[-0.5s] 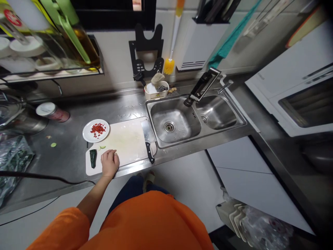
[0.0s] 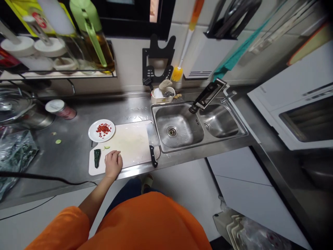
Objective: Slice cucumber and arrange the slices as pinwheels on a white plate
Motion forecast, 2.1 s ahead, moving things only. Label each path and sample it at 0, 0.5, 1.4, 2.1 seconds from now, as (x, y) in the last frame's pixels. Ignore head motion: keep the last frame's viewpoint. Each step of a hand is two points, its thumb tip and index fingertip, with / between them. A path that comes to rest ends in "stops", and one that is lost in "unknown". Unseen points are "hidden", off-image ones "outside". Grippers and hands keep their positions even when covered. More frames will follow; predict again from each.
left hand: (119, 156)/(120, 152) (125, 156)/(126, 151) (124, 150)/(127, 147) (115, 151)/(116, 146)

